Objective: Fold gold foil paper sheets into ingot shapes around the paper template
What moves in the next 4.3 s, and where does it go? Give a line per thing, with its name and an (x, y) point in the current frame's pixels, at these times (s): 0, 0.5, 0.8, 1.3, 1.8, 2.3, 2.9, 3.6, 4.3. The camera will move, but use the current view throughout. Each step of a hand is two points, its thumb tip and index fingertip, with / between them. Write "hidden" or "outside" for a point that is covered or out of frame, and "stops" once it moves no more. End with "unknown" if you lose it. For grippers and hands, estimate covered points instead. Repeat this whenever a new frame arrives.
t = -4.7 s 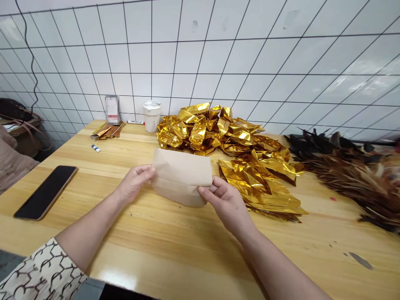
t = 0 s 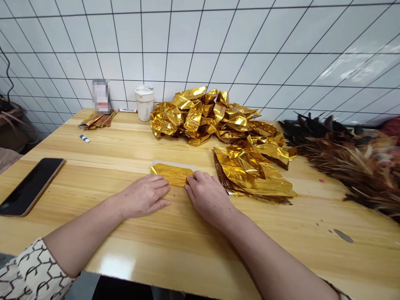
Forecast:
left hand: (172, 203)/(170, 195) (171, 201)/(173, 192) (171, 202)/(171, 190) (166, 187)/(160, 189) (157, 177)/(155, 183) (164, 185)/(166, 189) stops
right hand: (186, 183)/(187, 184) (173, 193)/(171, 188) (175, 191)/(176, 185) (189, 182)/(192, 180) (189, 183)/(192, 180) (180, 186)/(180, 176) (186, 189)/(187, 185) (191, 192)/(188, 194) (177, 192)/(172, 180)

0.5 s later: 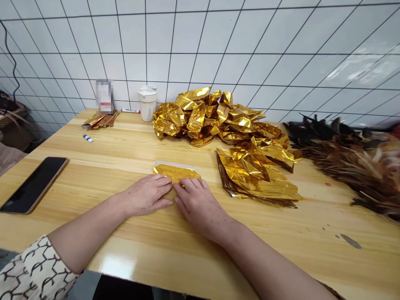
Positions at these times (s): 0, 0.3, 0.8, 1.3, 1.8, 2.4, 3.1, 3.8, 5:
left hand: (173, 202)/(175, 193) (173, 203)/(173, 191) (168, 188)/(162, 189) (159, 178)/(157, 184) (166, 186)/(168, 189) (166, 187)/(168, 189) (167, 187)/(168, 190) (167, 187)/(169, 188) (173, 200)/(174, 183)
right hand: (175, 194)/(173, 188) (177, 192)/(178, 186) (192, 183)/(194, 181) (191, 184)/(194, 181) (182, 187)/(182, 177) (188, 190)/(189, 186) (193, 193)/(190, 195) (179, 193)/(174, 180) (181, 196)/(175, 180)

